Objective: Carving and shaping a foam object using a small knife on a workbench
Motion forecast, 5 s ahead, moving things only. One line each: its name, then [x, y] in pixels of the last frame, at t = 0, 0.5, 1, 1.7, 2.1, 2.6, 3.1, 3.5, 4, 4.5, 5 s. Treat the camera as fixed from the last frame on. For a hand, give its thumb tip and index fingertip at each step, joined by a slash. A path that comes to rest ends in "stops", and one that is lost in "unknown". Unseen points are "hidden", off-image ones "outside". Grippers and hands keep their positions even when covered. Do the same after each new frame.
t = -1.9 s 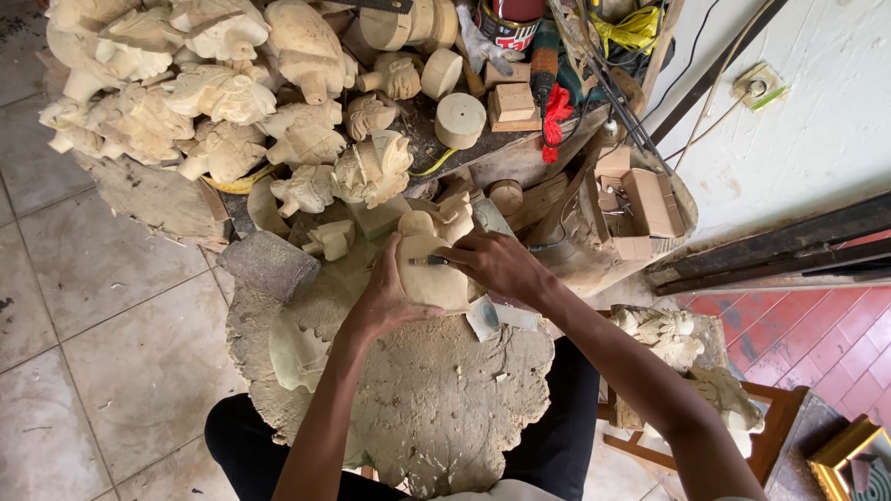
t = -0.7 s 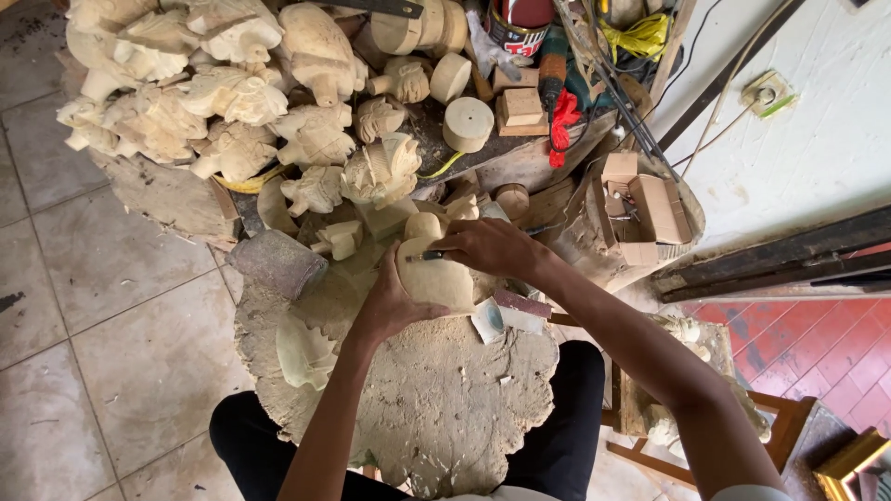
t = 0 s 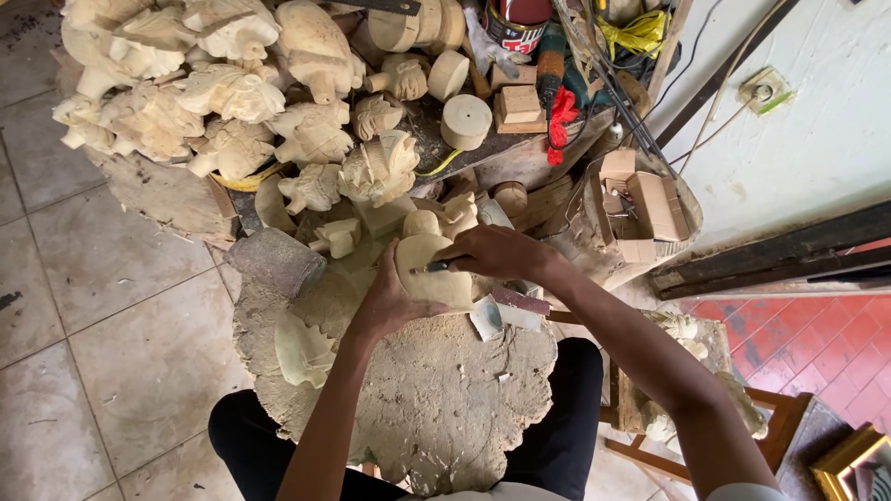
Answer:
small corded rotary carving tool: [451, 264] [454, 270] [457, 266] [473, 264] [482, 280] [480, 277] [469, 282] [459, 273] [449, 276] [460, 289] [475, 293]
left hand: [449, 316]/[396, 241] [447, 315]/[397, 240] [450, 318]/[402, 238] [451, 321]/[403, 236] [449, 324]/[405, 235] [439, 325]/[404, 237] [438, 325]/[403, 238] [437, 329]/[405, 235] [428, 325]/[404, 237] stops
right hand: [444, 271]/[429, 260] [452, 277]/[433, 264] [454, 272]/[434, 259] [466, 273]/[448, 252] [476, 291]/[453, 270] [473, 289]/[459, 267] [462, 293]/[445, 272] [459, 282]/[441, 266] [445, 285]/[426, 272] [455, 298]/[434, 285] [467, 302]/[448, 285]

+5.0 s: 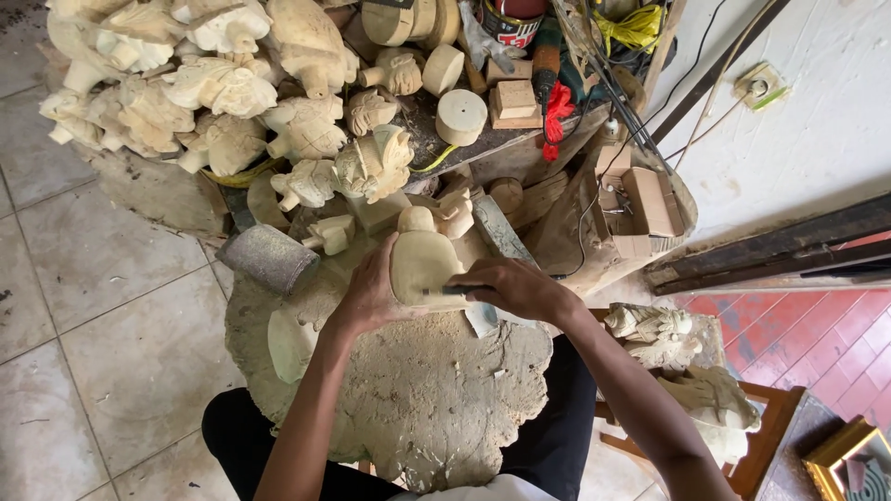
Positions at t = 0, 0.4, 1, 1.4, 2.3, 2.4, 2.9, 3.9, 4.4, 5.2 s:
small corded rotary carving tool: [471, 288] [480, 292] [486, 293] [493, 288] [435, 255] [432, 271] [427, 280] [437, 290] [451, 294] [471, 269]
left hand: [422, 321]/[397, 233] [426, 319]/[398, 232] [426, 317]/[397, 230] [423, 317]/[397, 231] [423, 323]/[396, 235] [421, 320]/[396, 235] [421, 320]/[396, 237] [410, 319]/[394, 239] [408, 318]/[393, 237] [441, 315]/[401, 233]
right hand: [463, 297]/[443, 281] [473, 298]/[454, 282] [477, 302]/[461, 288] [482, 296]/[467, 282] [435, 263]/[426, 256] [430, 278]/[421, 274] [428, 284]/[421, 285] [435, 295]/[425, 292] [453, 301]/[437, 291] [469, 275]/[453, 256]

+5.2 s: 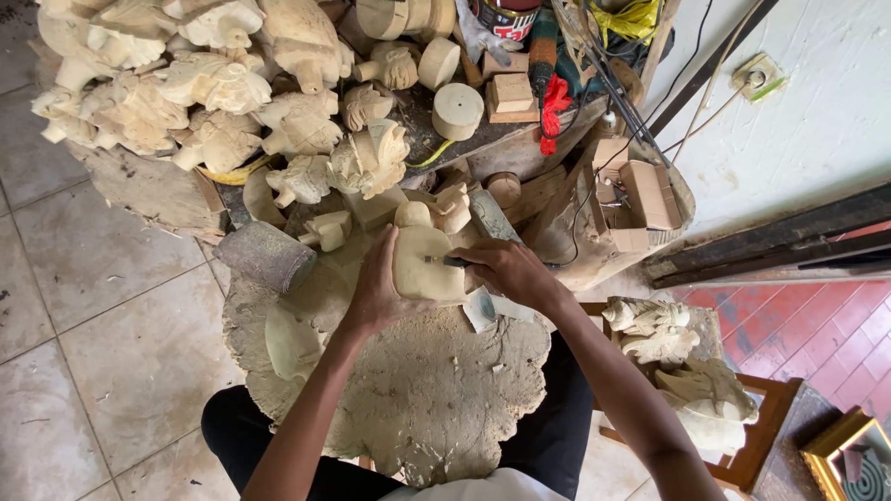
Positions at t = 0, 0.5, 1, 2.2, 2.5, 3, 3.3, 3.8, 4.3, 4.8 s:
small corded rotary carving tool: [468, 263] [467, 240] [450, 230] [448, 235] [440, 241] [441, 247] [448, 238] [446, 261] [459, 253] [465, 256]
right hand: [465, 269]/[449, 251] [462, 247]/[450, 229] [447, 237]/[433, 222] [444, 242]/[427, 226] [438, 245]/[419, 234] [436, 256]/[415, 241] [446, 245]/[423, 230] [443, 270]/[418, 258] [454, 263]/[432, 246] [458, 266]/[438, 247]

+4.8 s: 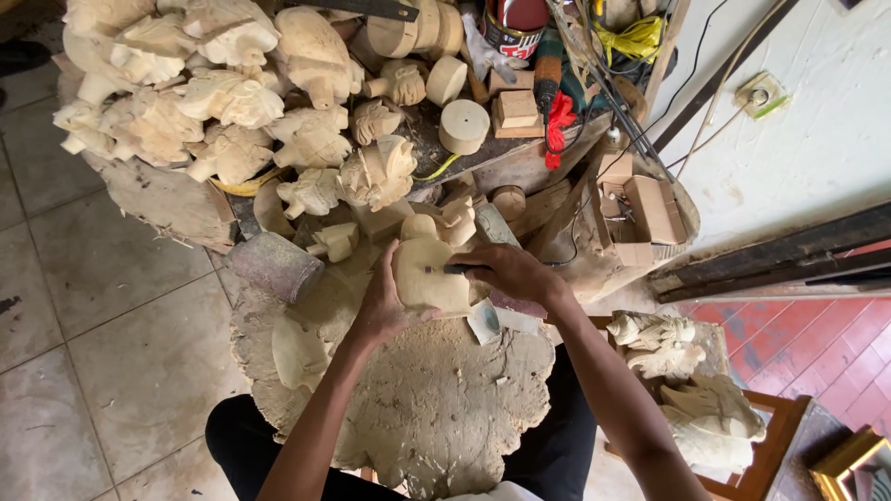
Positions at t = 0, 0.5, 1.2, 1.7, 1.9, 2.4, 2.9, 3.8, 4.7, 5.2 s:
small corded rotary carving tool: [469, 269] [471, 260] [475, 267] [472, 264] [470, 267] [481, 277] [482, 286] [455, 275] [451, 280] [469, 289]
right hand: [462, 278]/[443, 259] [465, 269]/[451, 249] [471, 276]/[456, 258] [464, 273]/[446, 253] [466, 275]/[446, 254] [474, 286]/[456, 268] [478, 292]/[460, 274] [453, 283]/[430, 269] [449, 291]/[425, 279] [462, 303]/[438, 282]

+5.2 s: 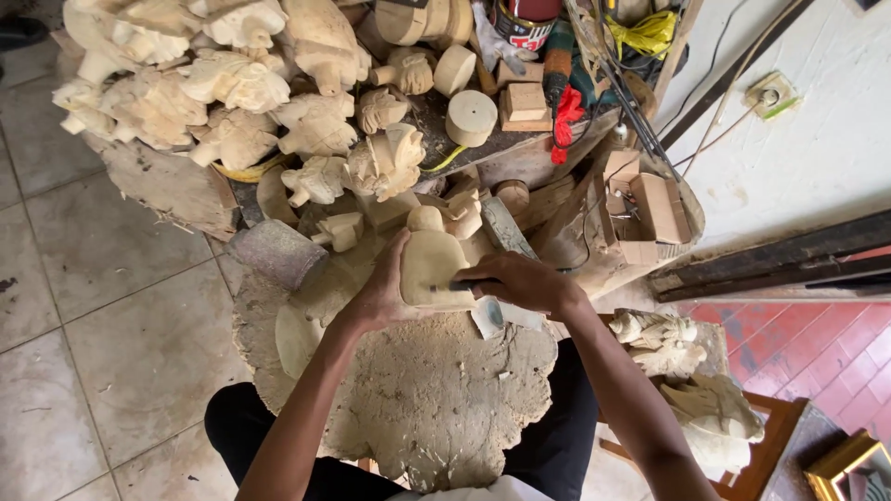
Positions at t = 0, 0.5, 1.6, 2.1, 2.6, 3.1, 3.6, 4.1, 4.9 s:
small corded rotary carving tool: [476, 284] [454, 285] [480, 297] [476, 287] [467, 296] [474, 294] [486, 272] [492, 285] [488, 291]
left hand: [433, 321]/[409, 235] [432, 313]/[409, 235] [433, 318]/[412, 234] [428, 314]/[410, 233] [433, 316]/[410, 234] [431, 316]/[410, 234] [450, 317]/[416, 234] [454, 314]/[421, 229] [440, 317]/[411, 223]
right hand: [469, 297]/[445, 276] [451, 292]/[430, 282] [472, 306]/[455, 290] [472, 296]/[455, 279] [464, 302]/[445, 290] [469, 300]/[451, 286] [482, 283]/[464, 265] [488, 292]/[472, 275] [476, 298]/[470, 284]

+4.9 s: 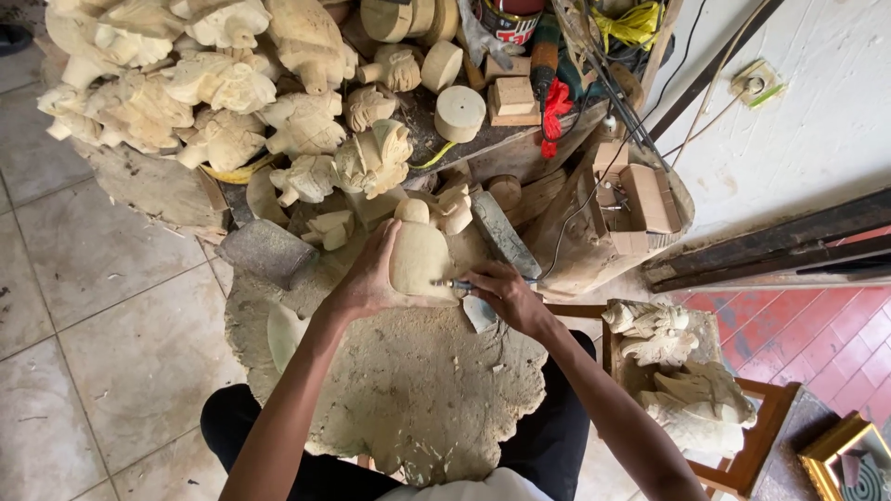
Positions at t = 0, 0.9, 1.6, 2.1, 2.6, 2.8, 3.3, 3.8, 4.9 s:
right hand: [467, 292]/[461, 279] [466, 297]/[455, 282] [468, 301]/[460, 287] [459, 295]/[454, 284] [458, 295]/[450, 282] [457, 293]/[448, 281] [455, 295]/[445, 284] stops

